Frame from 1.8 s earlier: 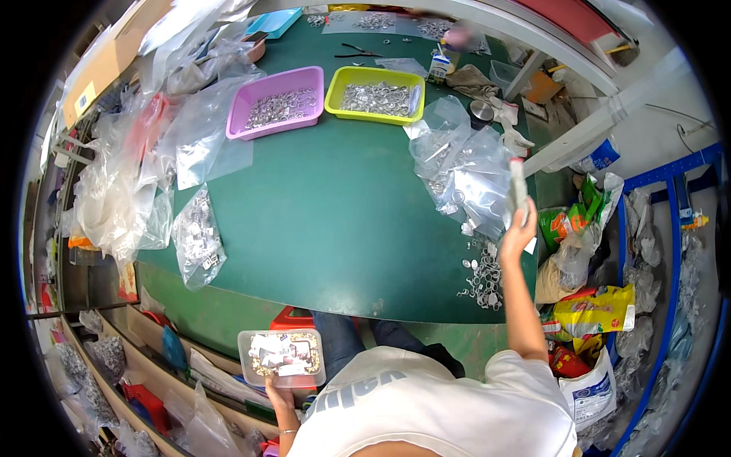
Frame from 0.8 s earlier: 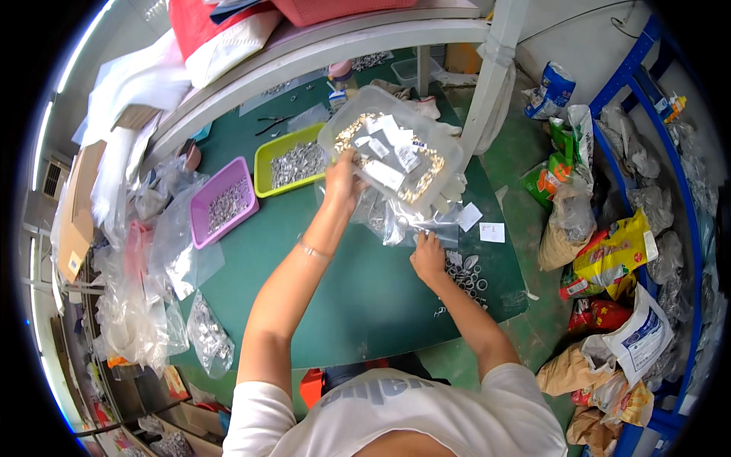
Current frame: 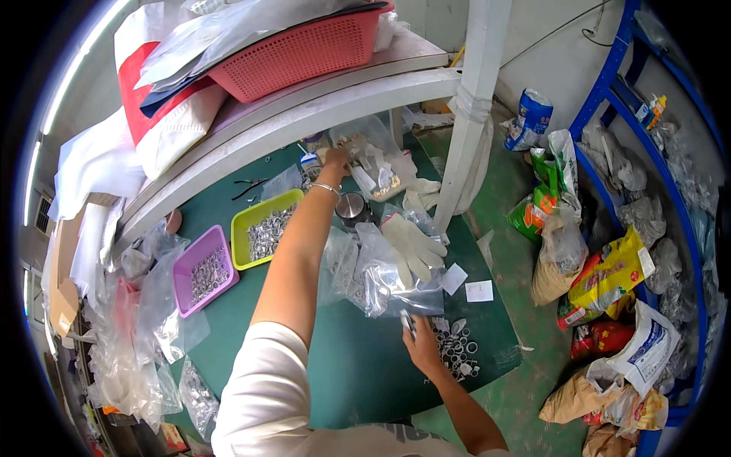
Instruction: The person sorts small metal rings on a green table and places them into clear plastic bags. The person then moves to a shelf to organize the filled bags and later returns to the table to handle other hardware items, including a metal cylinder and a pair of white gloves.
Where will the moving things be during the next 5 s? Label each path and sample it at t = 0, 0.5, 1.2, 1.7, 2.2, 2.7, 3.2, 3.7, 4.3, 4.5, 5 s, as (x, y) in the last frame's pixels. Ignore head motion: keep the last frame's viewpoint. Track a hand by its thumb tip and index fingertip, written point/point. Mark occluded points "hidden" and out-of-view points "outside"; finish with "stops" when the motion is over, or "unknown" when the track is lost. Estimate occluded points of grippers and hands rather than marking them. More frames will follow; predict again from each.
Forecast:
clear plastic tub of gold parts and labels: (372, 158) (376, 179) (378, 174) stops
flattened metal tube: (408, 321) (408, 359) (366, 404) (363, 405) (312, 395) (227, 386) (199, 368) (270, 403) (365, 389) (375, 385) (380, 381)
smaller flattened metal tube: (412, 331) (410, 371) (368, 415) (370, 417) (320, 407) (306, 412) (290, 417) (271, 422) (364, 408) (374, 404) (378, 399)
clear bag of metal buckles: (199, 401) (199, 401) (199, 401) (199, 401) (202, 396) (178, 397) (156, 392) (203, 408) (303, 402) (314, 389) (318, 381)
left hand: (355, 167)/(348, 160) (361, 167)/(362, 157) (255, 416)/(248, 408) (266, 431)/(256, 435) (229, 418)/(237, 422) (198, 407)/(211, 413) (168, 403)/(180, 410) (199, 414)/(217, 429) (266, 389)/(272, 399) (131, 326)/(125, 322) (79, 185)/(82, 180)
right hand: (405, 330)/(411, 318) (413, 360)/(405, 359) (360, 408)/(360, 411) (354, 409)/(357, 408) (305, 403)/(307, 400) (225, 395)/(229, 388) (195, 377)/(203, 380) (253, 403)/(261, 411) (351, 392)/(354, 393) (358, 388)/(362, 388) (363, 383)/(368, 385)

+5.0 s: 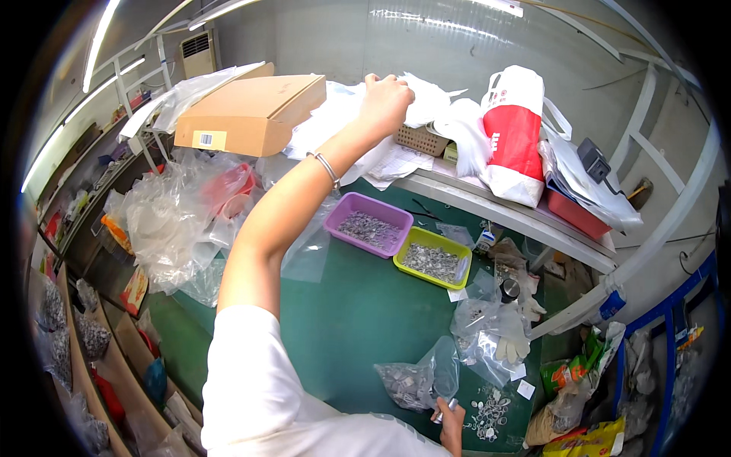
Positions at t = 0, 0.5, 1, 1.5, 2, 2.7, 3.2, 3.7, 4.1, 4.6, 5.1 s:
flattened metal tube: (451, 404) (453, 406) (453, 406) (471, 410) (488, 418) (498, 451) (502, 454) (500, 442) (490, 445) stops
smaller flattened metal tube: (439, 417) (438, 418) (439, 418) (453, 415) (469, 423) outside outside outside outside outside outside
small clear plastic bag: hidden (423, 102) (485, 81) (449, 338) (485, 376) (488, 424) (481, 423) (475, 424) (474, 431) (471, 429) (477, 425)
left hand: (403, 104)/(406, 103) (417, 90)/(409, 89) (473, 94)/(462, 86) (448, 354)/(440, 345) (476, 403)/(474, 396) (483, 420)/(483, 417) (473, 423)/(474, 421) (471, 422)/(484, 421) (474, 428)/(489, 428) (472, 427)/(489, 422) (471, 429)/(496, 413)
right hand: (438, 400)/(438, 403) (440, 400)/(439, 404) (440, 400)/(441, 405) (468, 396)/(463, 396) (485, 405)/(480, 405) (507, 453)/(509, 434) outside/(516, 443) (508, 446)/(512, 438) (501, 445)/(501, 434) (499, 442)/(501, 430) (489, 442)/(492, 432)

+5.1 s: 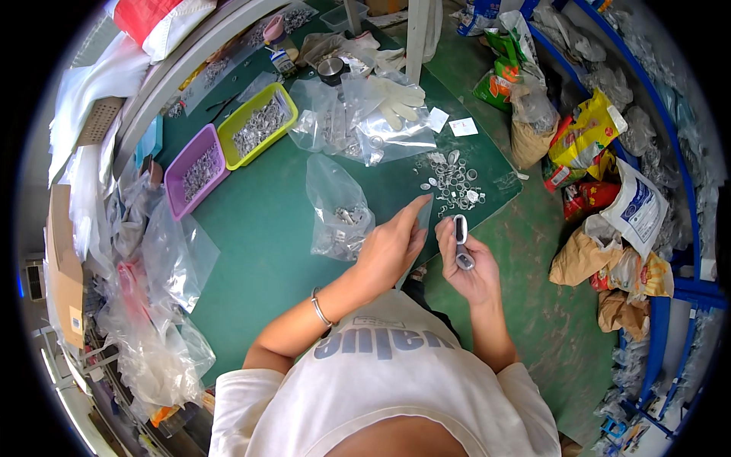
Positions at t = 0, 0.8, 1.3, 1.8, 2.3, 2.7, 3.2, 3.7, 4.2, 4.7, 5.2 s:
flattened metal tube: (460, 230) (487, 211) (500, 208) (508, 215) (531, 220) (538, 228) (536, 238) (536, 245) (548, 285) (546, 293) (525, 242)
smaller flattened metal tube: (464, 258) (477, 252) (475, 256) (467, 250) (475, 249) (474, 263) (462, 265) (461, 258) (464, 272) (469, 276) (458, 249)
small clear plastic bag: (420, 228) (381, 199) (386, 203) (382, 196) (385, 193) (380, 181) (386, 166) (404, 169) (423, 167) (423, 175) (401, 181)
left hand: (421, 236)/(425, 197) (453, 280)/(456, 238) (457, 271)/(465, 235) (466, 275)/(465, 219) (472, 274)/(478, 221) (475, 278)/(484, 234) (470, 290)/(479, 248) (455, 282)/(484, 240) (451, 289)/(487, 264) (456, 291)/(484, 263) (450, 274)/(465, 230)
right hand: (460, 228)/(450, 217) (478, 215)/(472, 191) (482, 226)/(471, 195) (493, 221)/(491, 200) (508, 226)/(502, 207) (520, 220)/(508, 210) (513, 222)/(508, 213) (519, 226)/(513, 214) (533, 255)/(536, 245) (532, 275)/(539, 251) (515, 259)/(512, 215)

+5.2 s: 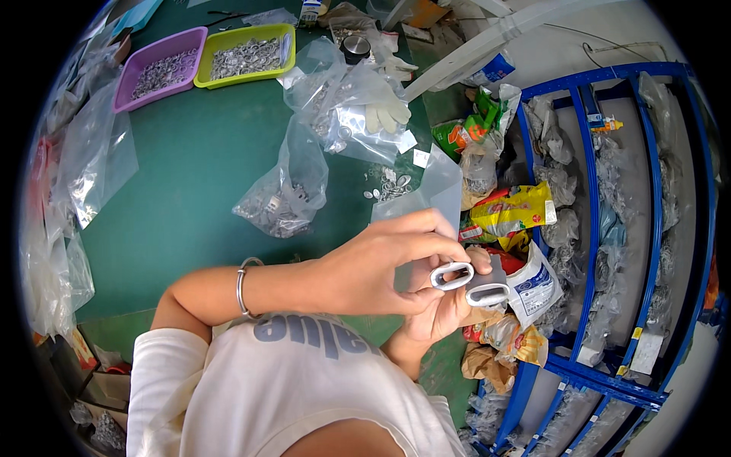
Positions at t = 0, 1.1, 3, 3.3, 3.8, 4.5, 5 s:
flattened metal tube: (487, 286) (455, 276) (368, 249) (371, 246) hidden hidden hidden
smaller flattened metal tube: (451, 275) (426, 266) (366, 263) (368, 262) hidden hidden hidden
clear bag of metal buckles: (284, 192) (284, 192) (284, 192) (284, 192) (284, 192) (290, 188) (304, 224)
small clear plastic bag: (425, 199) (414, 215) (342, 215) (338, 223) (364, 249) (365, 282) (378, 318)
left hand: (431, 293)/(467, 264) (412, 281)/(437, 253) (355, 262)/(352, 259) (356, 267)/(353, 265) (361, 249)/(358, 248) (280, 200)/(266, 141) (295, 215)/(291, 216)
right hand: (477, 296)/(480, 262) (454, 284)/(465, 253) (374, 252)/(375, 250) (376, 251)/(378, 252) (367, 274)/(402, 263) (365, 295)/(357, 291) (380, 327)/(371, 323)

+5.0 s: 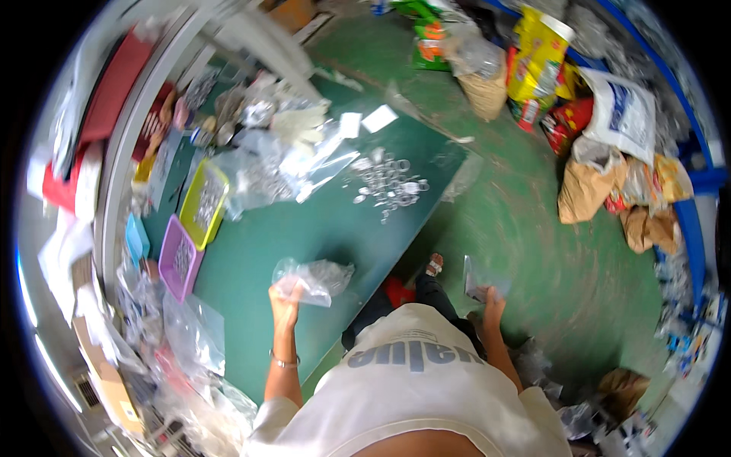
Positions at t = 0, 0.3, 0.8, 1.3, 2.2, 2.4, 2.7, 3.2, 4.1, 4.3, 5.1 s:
clear bag of metal buckles: (313, 281) (401, 270) (595, 204) (632, 236) (663, 339) (661, 364) (646, 394) (617, 428) (588, 448) (585, 453) (579, 455)
small clear plastic bag: (484, 280) (517, 290) (556, 321) (526, 349) (618, 388) (620, 396) (610, 422) (590, 447) outside outside outside
left hand: (300, 282)/(301, 283) (372, 261)/(359, 254) (604, 186)/(606, 184) (644, 234)/(644, 235) (670, 342)/(668, 341) (667, 367)/(665, 367) (650, 398)/(649, 398) (619, 434)/(618, 432) (590, 453)/(590, 450) outside/(587, 455) outside/(582, 456)
right hand: (489, 288)/(481, 289) (520, 296)/(509, 296) (559, 328)/(551, 321) (523, 356)/(519, 354) (618, 396)/(615, 392) (616, 406)/(616, 400) (605, 430)/(605, 428) outside outside outside outside

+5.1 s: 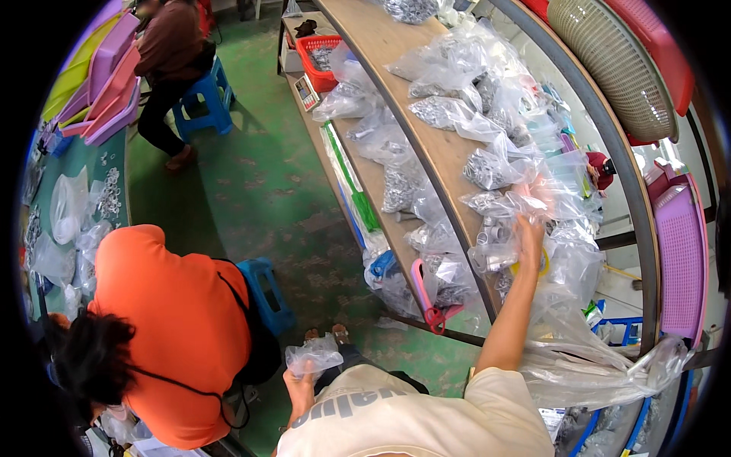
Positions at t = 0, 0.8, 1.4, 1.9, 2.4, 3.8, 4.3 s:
clear bag of metal buckles: (313, 358) (311, 357) (315, 364) (323, 386) (330, 440) outside outside
small clear plastic bag: (498, 247) (508, 219) (538, 184) (507, 234) (407, 399) hidden hidden
large clear bag of silver parts: (492, 169) (496, 169) (522, 159) (473, 185) (346, 378) outside outside
left hand: (312, 362)/(314, 364) (309, 363)/(312, 364) (314, 369)/(318, 371) (326, 389)/(326, 384) (340, 429)/(337, 422) outside outside
right hand: (518, 214)/(521, 212) (516, 170)/(526, 167) (566, 133)/(562, 136) (548, 150)/(542, 150) (391, 377)/(400, 373) outside outside

